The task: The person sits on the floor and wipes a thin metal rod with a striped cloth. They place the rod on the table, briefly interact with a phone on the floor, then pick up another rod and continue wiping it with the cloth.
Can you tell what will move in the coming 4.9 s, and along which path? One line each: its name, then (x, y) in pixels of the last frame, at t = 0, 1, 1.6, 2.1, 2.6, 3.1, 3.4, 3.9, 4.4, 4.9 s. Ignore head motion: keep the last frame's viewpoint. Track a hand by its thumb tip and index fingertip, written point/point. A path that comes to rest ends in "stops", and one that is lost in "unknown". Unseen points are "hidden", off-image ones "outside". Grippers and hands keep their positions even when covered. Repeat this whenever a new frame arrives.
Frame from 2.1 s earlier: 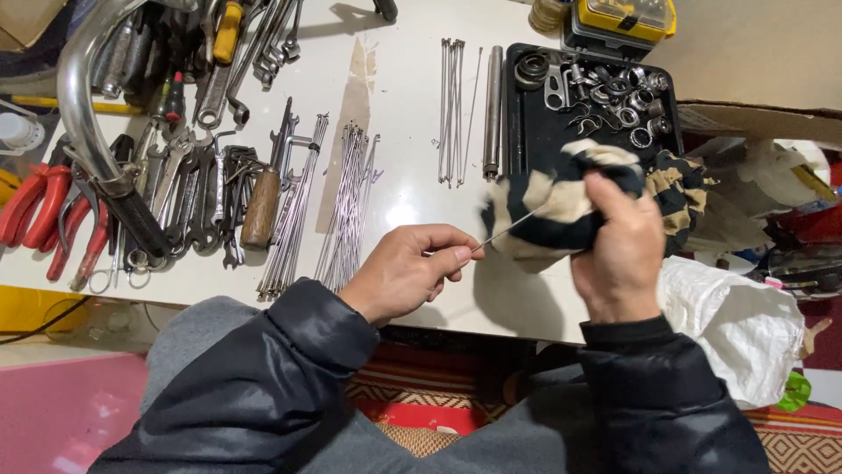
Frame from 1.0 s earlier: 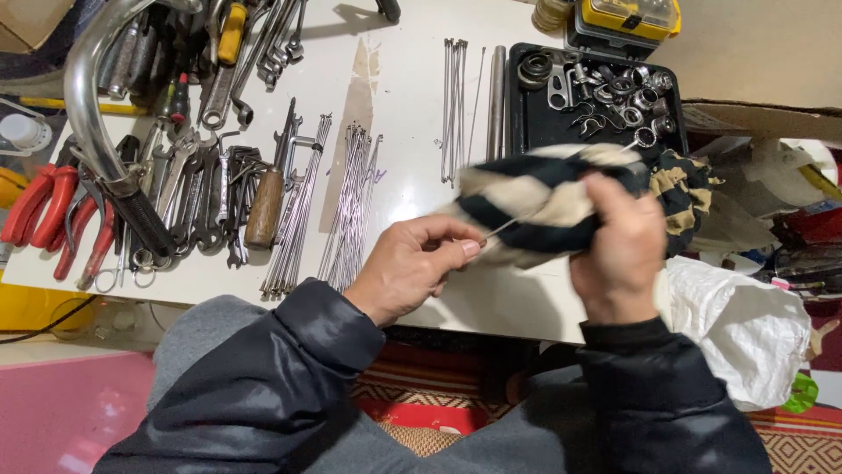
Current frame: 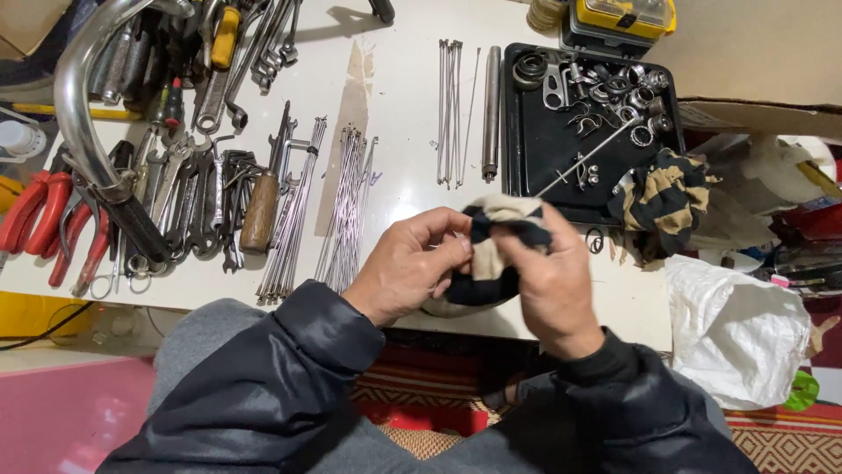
black and beige striped cloth: (492, 250) (560, 198) (577, 188) (518, 222) (504, 244) (578, 202) (506, 232) (529, 234) (587, 205) (558, 199)
thin metal rod (bicycle spoke): (550, 186) (556, 202) (566, 200) (556, 187) (555, 186) (562, 202) (561, 180) (561, 187) (562, 203) (557, 202)
left hand: (474, 240)/(483, 234) (474, 251)/(483, 248) (478, 252)/(486, 247) (479, 245)/(478, 231) (471, 243)/(483, 238) (479, 249)/(494, 249) (474, 238)/(491, 242) (473, 247)/(489, 249) (475, 251)/(486, 248) (476, 248)/(479, 238)
right hand: (482, 231)/(485, 205) (590, 170)/(599, 158) (624, 163)/(629, 157) (542, 195)/(549, 177) (498, 218)/(509, 196) (596, 178)/(610, 166) (512, 208)/(527, 182) (521, 212)/(534, 185) (596, 174)/(612, 154) (596, 167)/(611, 154)

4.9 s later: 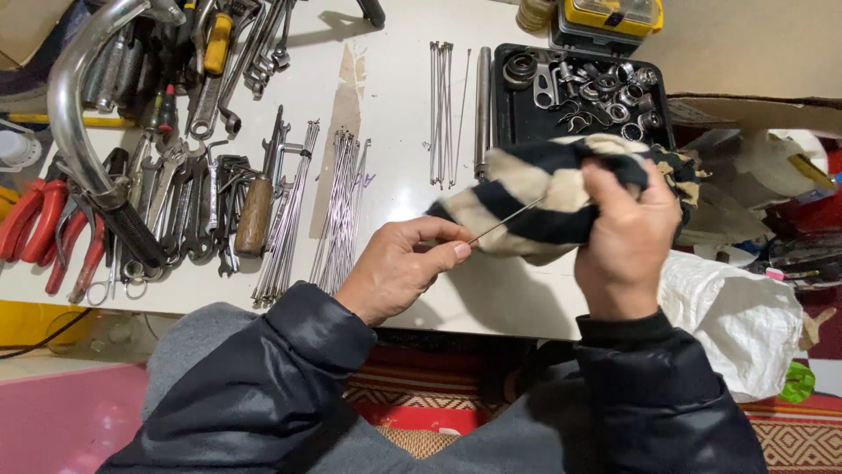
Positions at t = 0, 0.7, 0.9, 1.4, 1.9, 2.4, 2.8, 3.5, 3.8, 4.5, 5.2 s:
black and beige striped cloth: (546, 195) (561, 194) (505, 238) (569, 202) (527, 205) (492, 229) (490, 214) (549, 160) (576, 178) (511, 199) (526, 191)
thin metal rod (bicycle spoke): (545, 198) (547, 199) (548, 187) (542, 196) (546, 189) (564, 177) (480, 273) (469, 190) (435, 215) (535, 194) (542, 196)
left hand: (466, 246)/(470, 235) (462, 249)/(466, 240) (463, 244)/(467, 235) (463, 243)/(462, 232) (466, 244)/(473, 238) (459, 226)/(464, 213) (478, 266)/(479, 289) (452, 247)/(465, 265) (424, 235)/(435, 245) (460, 256)/(469, 254) (465, 258)/(465, 247)
right hand: (582, 163)/(596, 149) (590, 169)/(602, 153) (490, 219)/(501, 199) (581, 172)/(589, 158) (554, 177)/(571, 161) (477, 221)/(489, 203) (470, 272)/(479, 224) (583, 164)/(601, 140) (620, 175)/(635, 154) (558, 172)/(562, 158) (581, 163)/(590, 155)

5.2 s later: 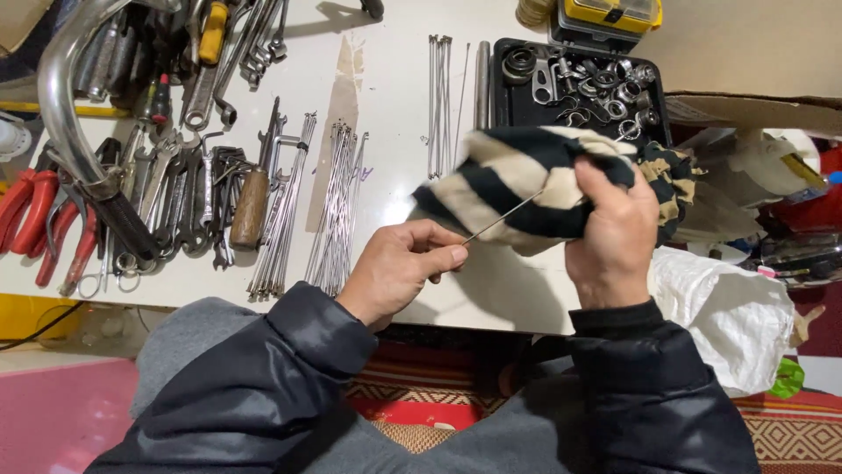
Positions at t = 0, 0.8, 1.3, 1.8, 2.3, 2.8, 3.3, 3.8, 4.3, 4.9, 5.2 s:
black and beige striped cloth: (526, 187) (547, 179) (520, 183) (460, 206) (510, 177) (553, 151) (545, 127) (489, 166) (531, 146) (607, 123) (481, 171)
thin metal rod (bicycle spoke): (542, 192) (538, 188) (523, 132) (530, 157) (541, 139) (567, 135) (561, 110) (539, 87) (547, 105) (554, 144) (535, 98)
left hand: (464, 253)/(464, 242) (464, 250)/(471, 249) (456, 222)/(465, 220) (461, 231)/(474, 227) (475, 225)/(485, 231) (493, 215)/(498, 217) (470, 197)/(480, 194) (463, 194)/(464, 185) (445, 198)/(450, 188) (450, 214)/(461, 214) (450, 193)/(452, 182)
right hand: (581, 159)/(590, 151) (586, 143)/(595, 136) (565, 175)/(558, 139) (485, 203)/(485, 212) (537, 151)/(530, 140) (587, 121)/(578, 110) (570, 100)/(580, 89) (485, 159)/(497, 147) (526, 134)/(536, 124) (623, 83)/(629, 70) (455, 174)/(472, 157)

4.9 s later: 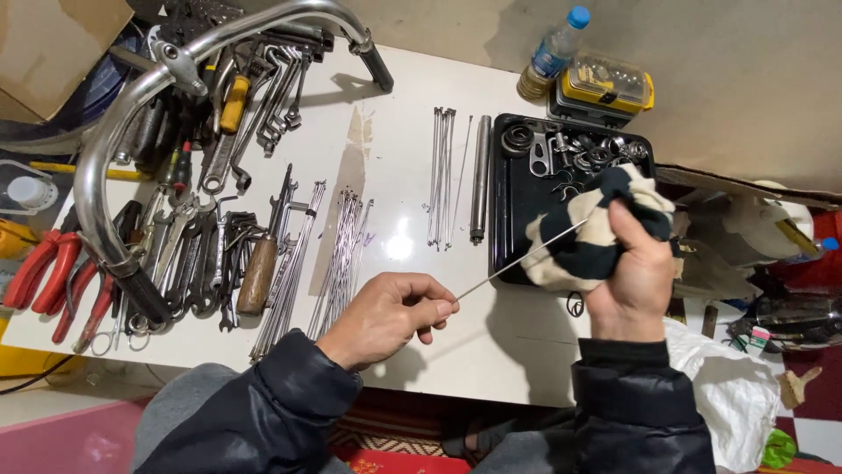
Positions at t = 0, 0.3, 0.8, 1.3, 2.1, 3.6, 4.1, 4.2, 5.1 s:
black and beige striped cloth: (595, 230) (477, 267) (575, 236) (547, 237) (511, 253) (477, 283) (598, 238) (579, 242) (585, 239)
thin metal rod (bicycle spoke): (546, 245) (529, 201) (548, 232) (546, 235) (547, 220) (535, 196) (547, 267) (544, 264) (537, 262)
left hand: (447, 304)/(458, 302) (448, 283)/(450, 270) (447, 295)/(448, 287) (451, 308)/(453, 299) (447, 301)/(460, 303) (453, 294)/(464, 293) (459, 341)/(461, 335) (455, 345)/(457, 340) (454, 339)/(447, 330)
right hand: (610, 198)/(615, 186) (453, 268)/(469, 253) (577, 205)/(588, 200) (585, 220)/(597, 208) (521, 244)/(534, 232) (456, 280)/(473, 265) (608, 211)/(625, 196) (592, 217)/(607, 199) (598, 210)/(611, 194)

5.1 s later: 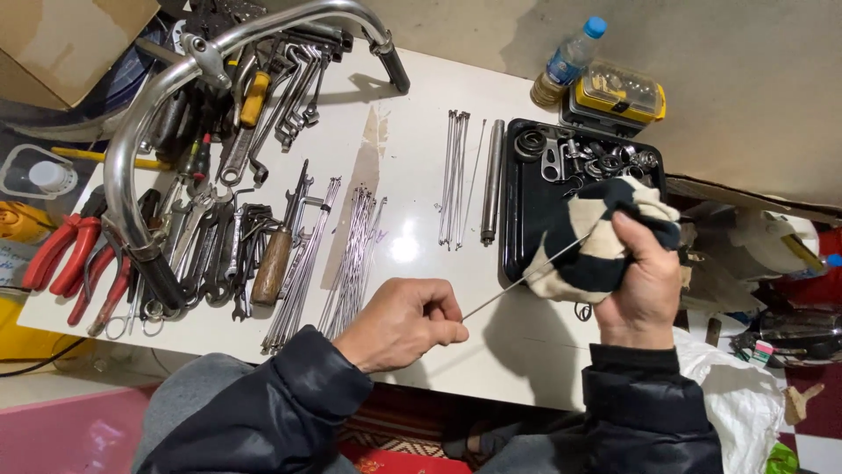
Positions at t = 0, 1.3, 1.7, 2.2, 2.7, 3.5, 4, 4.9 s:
black and beige striped cloth: (597, 240) (499, 258) (537, 250) (498, 272) (496, 291) (492, 297) (493, 282) (479, 278)
thin metal rod (bicycle spoke): (550, 261) (471, 276) (435, 276) (425, 284) (411, 278) (406, 289) (410, 305) (417, 292)
left hand: (466, 334)/(458, 325) (469, 268)/(474, 283) (459, 264)/(450, 282) (461, 268)/(455, 290) (460, 269)/(443, 280) (461, 277)/(446, 285) (459, 277)/(448, 301) (456, 251)/(460, 277)
right hand: (611, 211)/(625, 196) (502, 250)/(521, 241) (534, 257)/(546, 246) (513, 264)/(500, 267) (494, 263)/(498, 258) (487, 269)/(491, 267) (495, 298)/(494, 270) (503, 294)/(485, 235)

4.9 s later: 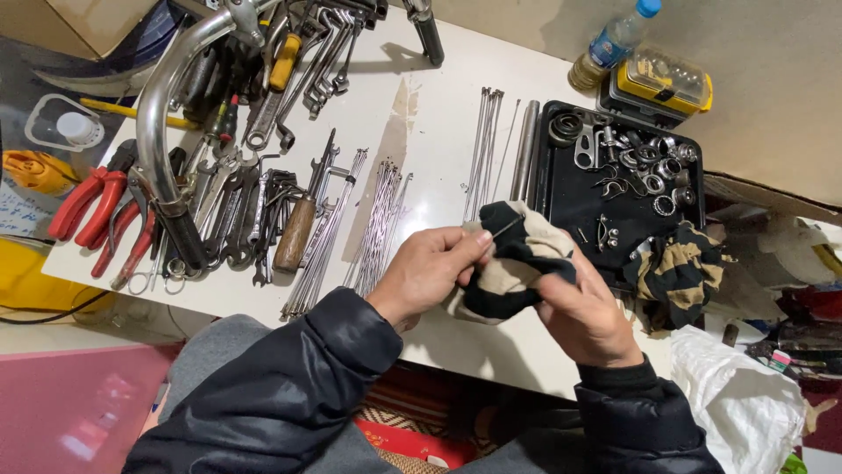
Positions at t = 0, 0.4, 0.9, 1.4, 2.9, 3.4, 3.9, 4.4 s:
black and beige striped cloth: (513, 261) (505, 270) (520, 259) (525, 258) stops
thin metal rod (bicycle spoke): (443, 271) (443, 279) (450, 291) (457, 297) (457, 313) stops
left hand: (487, 232)/(488, 259) (494, 233)/(490, 263) (508, 251)/(510, 277) (521, 262)/(508, 269) (515, 272)/(504, 270) (507, 282)/(510, 277) (511, 278)/(514, 286) (509, 282)/(507, 272)
right hand: (539, 278)/(522, 216) (531, 255)/(519, 244) (547, 241)/(539, 238) (560, 243)/(554, 240) (561, 236)/(560, 236) (563, 240)/(564, 241) (563, 238)/(562, 237) (562, 236)/(558, 233)

